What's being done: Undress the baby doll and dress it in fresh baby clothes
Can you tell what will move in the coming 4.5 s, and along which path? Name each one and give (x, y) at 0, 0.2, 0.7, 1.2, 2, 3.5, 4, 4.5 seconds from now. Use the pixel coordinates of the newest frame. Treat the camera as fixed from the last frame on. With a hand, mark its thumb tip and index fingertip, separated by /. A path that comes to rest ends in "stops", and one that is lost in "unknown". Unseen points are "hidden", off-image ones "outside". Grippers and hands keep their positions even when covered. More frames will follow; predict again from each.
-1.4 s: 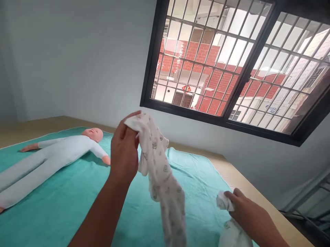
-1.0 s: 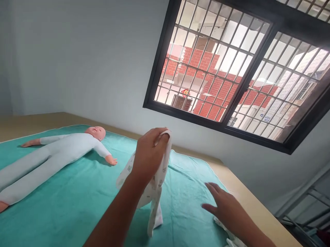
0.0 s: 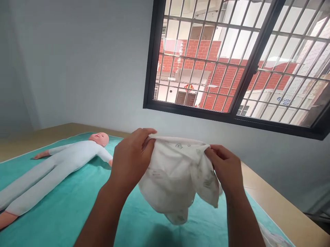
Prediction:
white patterned baby shirt: (176, 175) (195, 175) (194, 186) (152, 177) (207, 209) (178, 198) (165, 198) (157, 198)
left hand: (152, 140)/(158, 132) (177, 172)/(196, 148) (174, 155)/(179, 153) (131, 127)/(126, 130) (189, 188)/(186, 188) unknown
right hand: (208, 147)/(207, 149) (211, 147)/(209, 153) (192, 150)/(183, 151) (156, 196)/(156, 199) (218, 151)/(206, 152) (221, 190)/(219, 193) unknown

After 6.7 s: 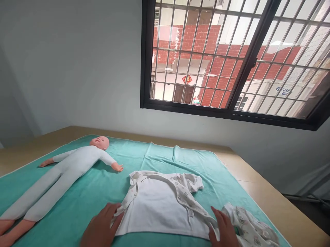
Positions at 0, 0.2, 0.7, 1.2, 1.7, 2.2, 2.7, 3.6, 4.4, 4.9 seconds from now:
white patterned baby shirt: (161, 204) (162, 205) (159, 202) (158, 201) (157, 203) (158, 202) (157, 203) (159, 204) (159, 199) (161, 197)
left hand: (122, 210)/(122, 209) (139, 182)/(134, 175) (121, 167)/(121, 168) (129, 173)/(132, 168) (123, 169)/(122, 166) (108, 169)/(112, 167) (134, 180)/(137, 173) (142, 178)/(141, 179) (147, 173)/(150, 171) (157, 199)/(161, 188)
right hand: (211, 227)/(208, 209) (200, 193)/(201, 186) (208, 180)/(207, 181) (209, 181)/(211, 178) (191, 185)/(188, 182) (197, 186)/(196, 180) (191, 186)/(188, 179) (180, 189)/(182, 194) (180, 171)/(181, 175) (170, 207)/(167, 193)

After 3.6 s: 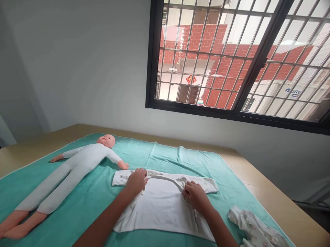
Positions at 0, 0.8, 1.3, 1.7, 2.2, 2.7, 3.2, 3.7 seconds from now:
white patterned baby shirt: (164, 204) (164, 198) (166, 197) (166, 198) (166, 198) (167, 198) (163, 198) (167, 201)
left hand: (147, 178)/(146, 178) (152, 172)/(155, 170) (162, 198)/(166, 187) (140, 244)/(152, 221) (134, 223)/(142, 225) (163, 223)/(163, 222) (204, 234)/(210, 225) (155, 193)/(161, 188)
right hand: (185, 190)/(187, 195) (185, 172)/(186, 175) (175, 208)/(172, 194) (205, 224)/(207, 221) (210, 215)/(210, 223) (216, 214)/(216, 220) (213, 225)/(207, 218) (195, 214)/(192, 211)

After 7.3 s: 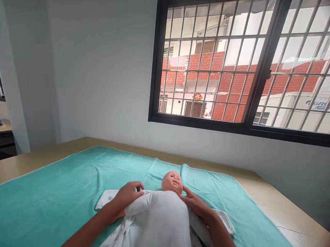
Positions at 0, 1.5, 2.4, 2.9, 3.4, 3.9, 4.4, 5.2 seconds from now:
white patterned baby shirt: (126, 226) (126, 244) (119, 240) (119, 236) (111, 243) (122, 216) (123, 216) outside
baby doll with white cloth body: (166, 218) (165, 231) (159, 224) (156, 221) (149, 226) (149, 227) (149, 229) (151, 236)
left hand: (144, 192)/(144, 190) (129, 193)/(133, 189) (137, 191)/(139, 189) (142, 189)/(145, 188) (143, 189)/(145, 186) (120, 233)/(112, 240) (116, 240)/(116, 244) (148, 219)/(148, 211)
right hand: (180, 196)/(178, 186) (144, 207)/(146, 202) unknown

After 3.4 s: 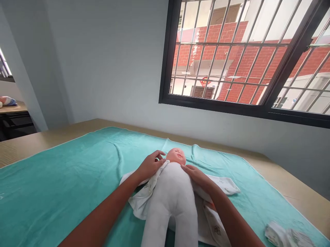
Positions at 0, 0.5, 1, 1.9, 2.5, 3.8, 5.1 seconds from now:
white patterned baby shirt: (145, 195) (148, 178) (148, 178) (164, 209) (167, 202) (191, 205) (206, 203)
baby doll with white cloth body: (173, 187) (174, 187) (175, 189) (177, 194) (179, 194) (181, 186) (180, 184)
left hand: (166, 158)/(166, 157) (149, 190)/(144, 194) (147, 194)/(147, 197) (177, 180)/(174, 174) (179, 170)/(179, 169) (210, 167)/(209, 167) (215, 178)/(210, 177)
right hand: (183, 166)/(183, 173) (185, 168)/(181, 172) (185, 171)/(180, 172) (184, 172)/(180, 172) (186, 171)/(181, 175) (201, 198)/(199, 186) (236, 159)/(234, 161)

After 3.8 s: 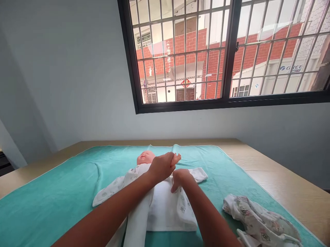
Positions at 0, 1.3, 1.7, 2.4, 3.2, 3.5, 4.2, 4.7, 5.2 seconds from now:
white patterned baby shirt: (168, 202) (169, 194) (171, 192) (154, 197) (144, 192) (144, 189) stops
white patterned baby pants: (260, 221) (260, 221) (260, 221) (260, 221) (260, 221) (260, 221) (228, 218) (155, 187) (139, 197)
baby doll with white cloth body: (143, 185) (146, 184) hidden hidden (134, 190) stops
left hand: (173, 162)/(173, 162) (180, 171)/(178, 171) unknown
right hand: (174, 193)/(173, 182) (186, 150)/(188, 152) (162, 152)/(167, 152) (141, 172)/(141, 170) (152, 231)/(152, 206) (135, 243)/(134, 239) (209, 180)/(212, 178) (141, 124)/(155, 133) (142, 152)/(133, 160)

